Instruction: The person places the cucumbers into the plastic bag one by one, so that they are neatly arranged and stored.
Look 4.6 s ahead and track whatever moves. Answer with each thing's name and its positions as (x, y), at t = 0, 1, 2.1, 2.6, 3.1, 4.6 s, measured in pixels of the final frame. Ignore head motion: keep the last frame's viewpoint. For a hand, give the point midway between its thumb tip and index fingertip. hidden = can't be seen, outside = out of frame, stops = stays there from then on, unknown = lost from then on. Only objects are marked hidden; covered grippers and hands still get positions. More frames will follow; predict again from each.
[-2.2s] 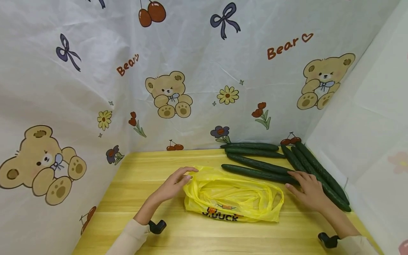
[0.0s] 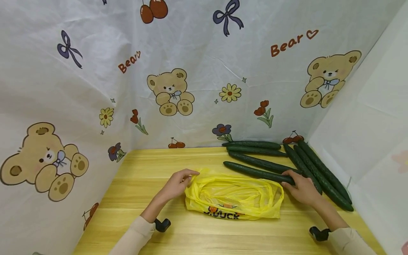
long dark green cucumber: (259, 174) (259, 171) (274, 172) (269, 178) (248, 183) (230, 180)
left hand: (198, 177) (200, 179) (200, 178) (200, 176) (201, 175) (204, 171)
right hand: (285, 180) (284, 176) (302, 178) (297, 181) (274, 181) (256, 178)

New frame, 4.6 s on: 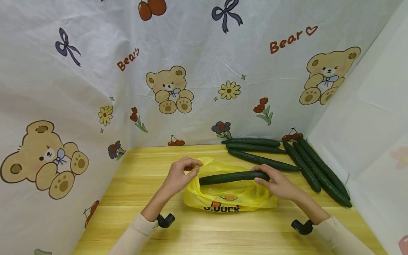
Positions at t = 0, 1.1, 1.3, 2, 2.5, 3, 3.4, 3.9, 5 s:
right hand: (256, 175) (253, 178) (253, 178) (262, 181) (268, 178) (280, 169) (281, 166) stops

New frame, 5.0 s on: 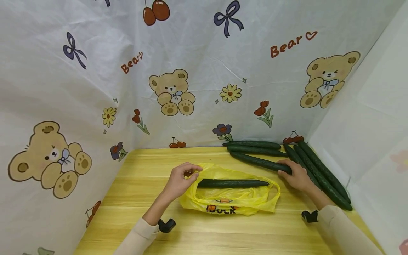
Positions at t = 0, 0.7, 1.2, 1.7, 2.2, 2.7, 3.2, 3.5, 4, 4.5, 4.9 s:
long dark green cucumber: (261, 162) (269, 166) (273, 168) (273, 171) (275, 174) (266, 178) (242, 183) (231, 182) (220, 183) (213, 184) (214, 186)
right hand: (281, 167) (290, 169) (296, 172) (297, 174) (299, 177) (290, 180) (269, 182) (259, 181) (248, 181) (239, 181) (241, 185)

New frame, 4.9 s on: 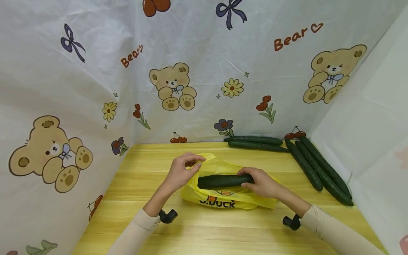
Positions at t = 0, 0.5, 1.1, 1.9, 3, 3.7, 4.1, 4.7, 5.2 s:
long dark green cucumber: (215, 182) (222, 186) stops
long dark green cucumber: (304, 164) (304, 164) (304, 164) (304, 164) (305, 163) (310, 157) (309, 153) (312, 155) (311, 157)
right hand: (242, 181) (245, 186) (249, 185) (285, 170) (317, 174) (322, 164) (323, 158) (325, 159) (326, 162)

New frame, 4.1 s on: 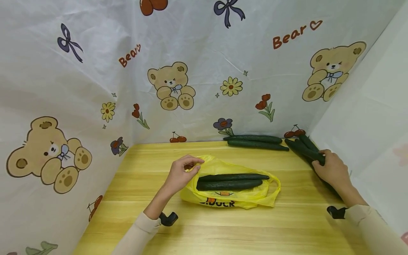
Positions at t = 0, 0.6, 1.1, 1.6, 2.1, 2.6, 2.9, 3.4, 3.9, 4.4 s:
long dark green cucumber: (307, 152) (310, 153) (310, 155) (306, 160) (299, 164) (294, 165) (291, 166) (281, 170) (274, 175) (255, 182)
right hand: (322, 156) (324, 157) (326, 161) (323, 165) (317, 168) (313, 170) (310, 170) (301, 173) (294, 177) (279, 182)

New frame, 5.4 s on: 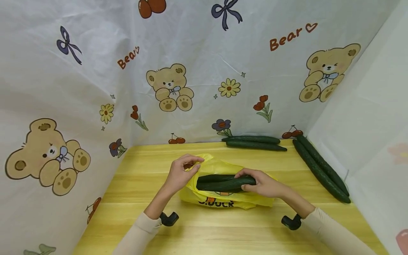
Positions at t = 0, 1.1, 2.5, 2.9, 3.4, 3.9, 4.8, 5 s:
long dark green cucumber: (223, 186) (226, 195) stops
right hand: (241, 183) (232, 184) (274, 164) (273, 157) (275, 148) (271, 151) stops

